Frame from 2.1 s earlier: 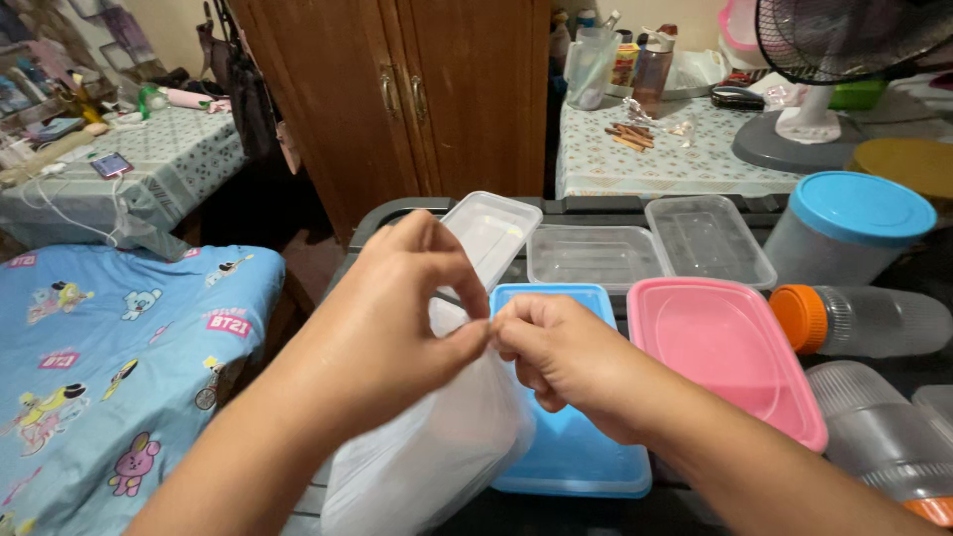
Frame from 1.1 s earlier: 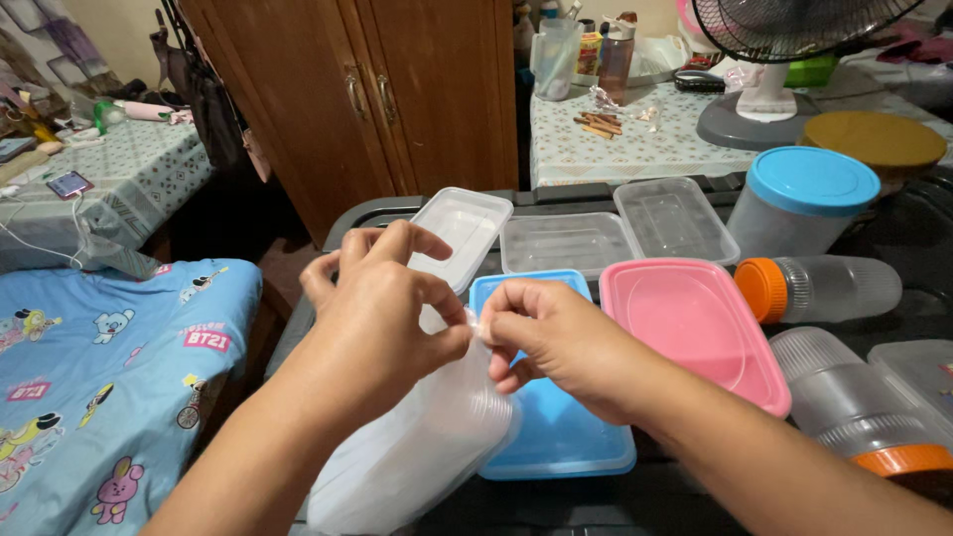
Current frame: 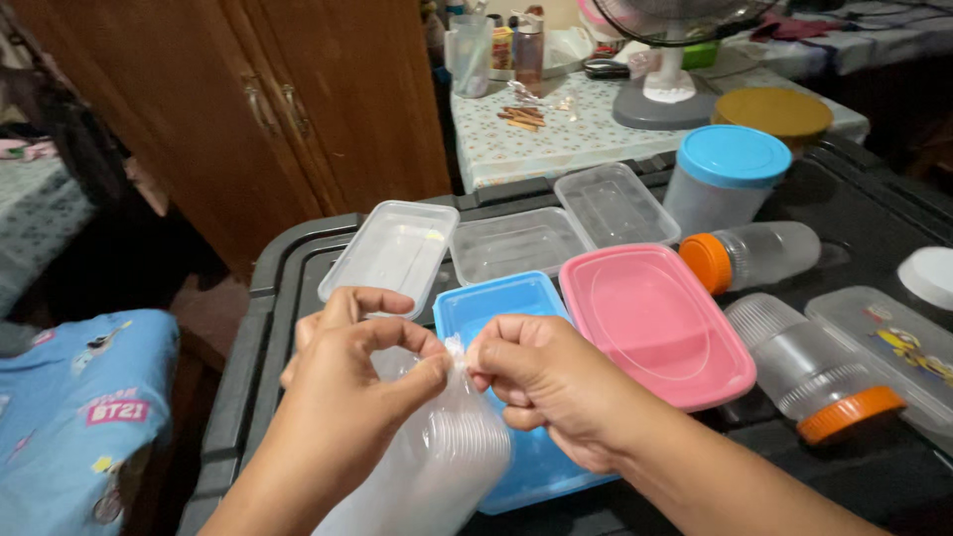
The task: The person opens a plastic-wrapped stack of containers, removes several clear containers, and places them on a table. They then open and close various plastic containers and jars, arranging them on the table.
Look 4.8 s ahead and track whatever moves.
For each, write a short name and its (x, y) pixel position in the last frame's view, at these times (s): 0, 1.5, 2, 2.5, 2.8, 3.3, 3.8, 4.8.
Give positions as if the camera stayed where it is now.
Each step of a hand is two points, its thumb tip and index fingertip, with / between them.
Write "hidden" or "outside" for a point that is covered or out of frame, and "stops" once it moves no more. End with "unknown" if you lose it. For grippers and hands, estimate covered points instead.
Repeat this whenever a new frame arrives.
plastic-wrapped stack of clear containers: (424, 462) (407, 456) (415, 456) (412, 451) (413, 448) (413, 424) stops
squarish clear lidded container: hidden (295, 263) (401, 204) (448, 257) (440, 260) (445, 261) (445, 261) hidden
left hand: (449, 370)/(435, 359) (298, 270)/(231, 268) (352, 253)/(345, 204) (365, 282)/(393, 256) (387, 269)/(385, 238) (347, 274)/(309, 261) (455, 249)/(418, 197) (941, 146)/(902, 142)
right hand: (473, 353)/(483, 369) (477, 387)/(481, 404) (485, 387)/(493, 398) (490, 370)/(497, 394) (494, 369)/(503, 395) (513, 375)/(520, 392) (655, 372)/(646, 376) outside

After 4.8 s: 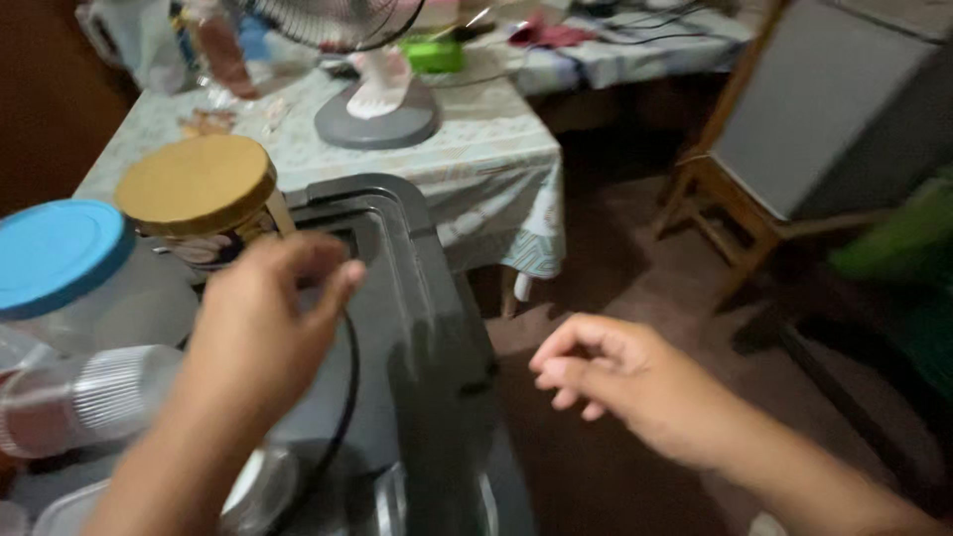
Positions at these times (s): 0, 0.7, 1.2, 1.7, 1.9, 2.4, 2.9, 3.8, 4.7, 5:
left hand: (371, 275)/(351, 259) (446, 168)/(433, 169) (416, 150)/(405, 148) (436, 154)/(419, 150) (421, 212)/(401, 205) outside outside unknown
right hand: (556, 370)/(548, 375) (447, 174)/(432, 148) (380, 160)/(377, 138) (411, 145)/(405, 119) (415, 219)/(391, 181) outside outside unknown

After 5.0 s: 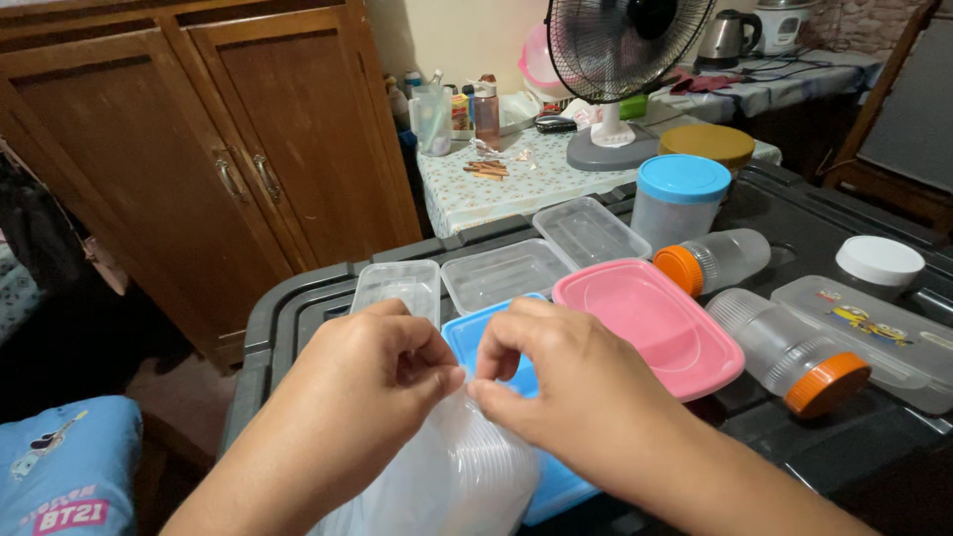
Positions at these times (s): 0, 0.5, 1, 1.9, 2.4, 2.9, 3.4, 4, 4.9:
plastic-wrapped stack of clear containers: (447, 476) (438, 474) (438, 482) (442, 484) (445, 482) (452, 503) (452, 497) (429, 522) (430, 521)
left hand: (457, 378)/(444, 381) (450, 353)/(448, 379) (467, 399)/(458, 378) (469, 396)/(462, 390) (486, 371)/(461, 369) (491, 400)/(463, 384) (471, 417)/(454, 403) (460, 422)/(447, 409) (450, 421)/(446, 408)
right hand: (478, 395)/(492, 382) (479, 388)/(485, 374) (484, 386)/(499, 378) (497, 380)/(508, 369) (507, 367)/(512, 380) (499, 400)/(512, 385) (483, 393)/(488, 398) (471, 413)/(489, 395) (487, 396)/(485, 422)

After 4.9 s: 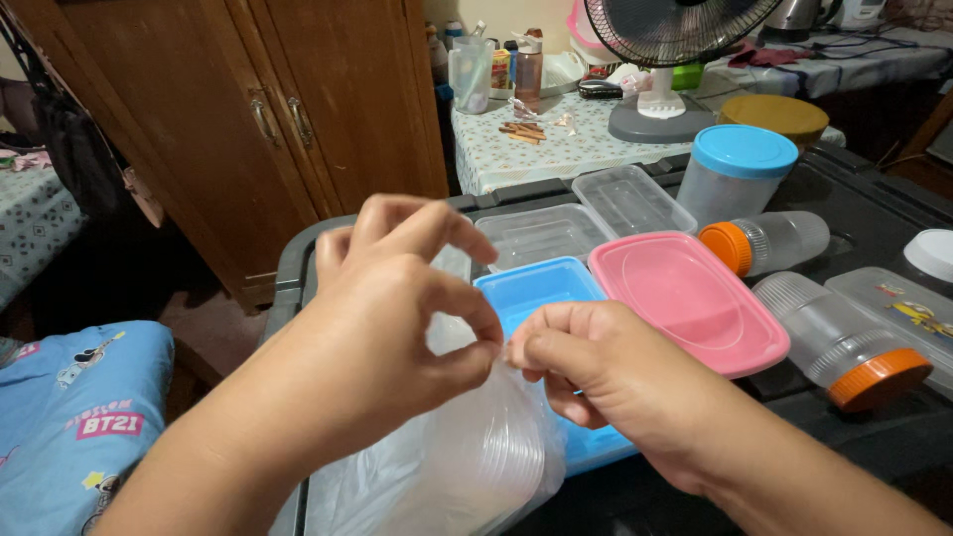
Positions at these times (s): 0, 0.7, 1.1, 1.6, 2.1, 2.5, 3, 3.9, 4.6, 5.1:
plastic-wrapped stack of clear containers: (454, 462) (455, 463) (453, 461) (460, 461) (477, 463) (448, 450) (454, 448) (459, 446) (473, 441) (456, 433)
left hand: (488, 365)/(485, 353) (487, 361)/(480, 348) (478, 362)/(457, 364) (499, 367)/(477, 355) (482, 350)/(476, 350) (471, 338)/(455, 341) (462, 346)/(455, 341) (477, 334)/(463, 339) (493, 339)/(477, 328) (441, 328)/(433, 342)
right hand: (523, 347)/(519, 373) (518, 340)/(528, 364) (520, 340)/(527, 368) (506, 339)/(520, 372) (503, 340)/(517, 361) (492, 342)/(502, 370) (501, 335)/(504, 360) (506, 350)/(493, 302) (524, 300)/(524, 340) (509, 296)/(513, 279)

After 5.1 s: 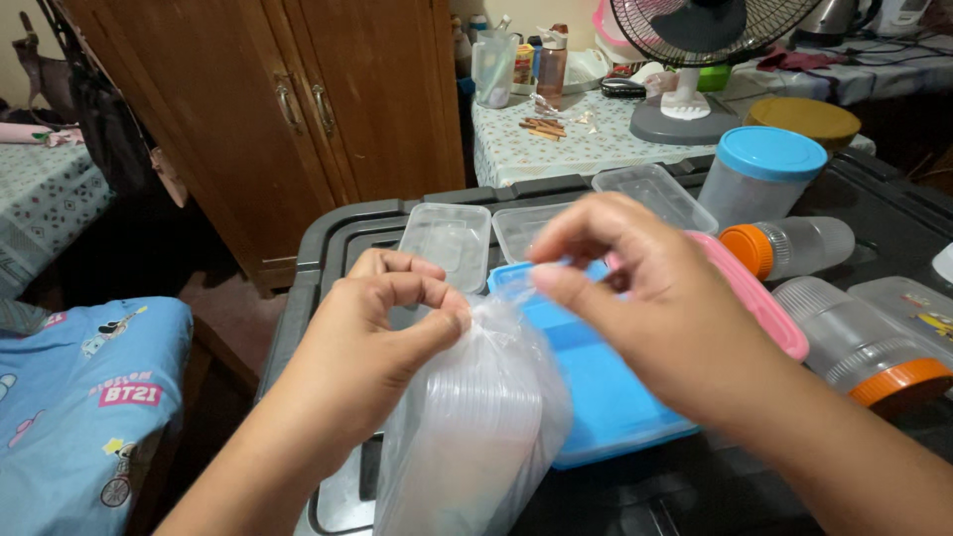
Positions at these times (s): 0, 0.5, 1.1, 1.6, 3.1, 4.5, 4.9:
plastic-wrapped stack of clear containers: (474, 424) (483, 429) (439, 368) (616, 251) (664, 249) (416, 361) (416, 361)
clear rectangular container: (445, 247) (445, 247) (445, 247) (445, 247) (445, 247) (448, 256) (421, 218)
clear rectangular lid: (445, 243) (445, 243) (445, 243) (445, 243) (445, 243) (441, 256) (414, 217)
left hand: (461, 320)/(453, 334) (493, 320)/(460, 313) (444, 231)/(428, 202) (616, 130)/(558, 128) (654, 158)/(630, 173) (446, 280)/(426, 284) (385, 234)/(371, 249)
right hand: (533, 291)/(536, 273) (511, 296)/(509, 312) (474, 248)/(453, 227) (624, 170)/(654, 156) (679, 161)/(678, 165) (591, 349)/(578, 336) (669, 329)/(648, 317)

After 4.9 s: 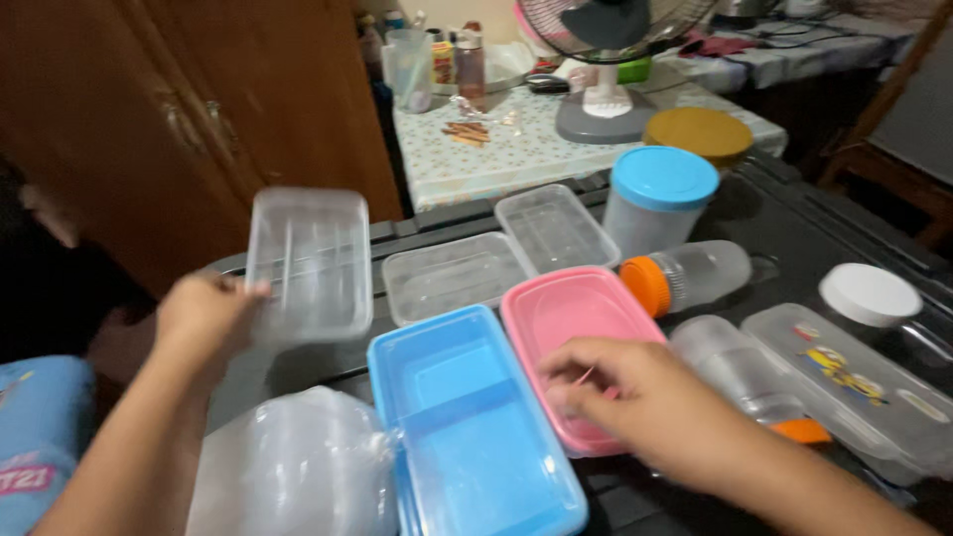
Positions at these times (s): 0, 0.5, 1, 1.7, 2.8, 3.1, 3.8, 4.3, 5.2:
clear rectangular container: (310, 268) (531, 261) (642, 278) (511, 281) (290, 338) (307, 324) stops
clear rectangular lid: (310, 262) (570, 250) (601, 247) (263, 288) (204, 357) stops
clear rectangular container: (454, 277) (454, 277) (454, 277) (454, 277) (454, 277) (463, 279) (536, 194) (540, 223) (446, 251)
clear rectangular lid: (454, 272) (454, 272) (454, 272) (454, 272) (454, 272) (463, 274) (517, 188) (440, 185) (197, 320)
left hand: (271, 290)/(259, 306) (485, 296)/(471, 291) (561, 331)/(568, 307) (210, 340)/(180, 304) (366, 276)/(377, 256) (410, 264)/(409, 254) (471, 274)/(479, 287) (375, 250)/(385, 262) (214, 359)/(206, 351)
right hand: (550, 394)/(537, 373) (601, 231)/(520, 246) (677, 237)/(618, 263) (573, 256)/(524, 274) (449, 311)/(460, 280) (611, 382)/(621, 360) (590, 180)/(492, 219) (558, 198)/(532, 210) (477, 250)/(478, 242)

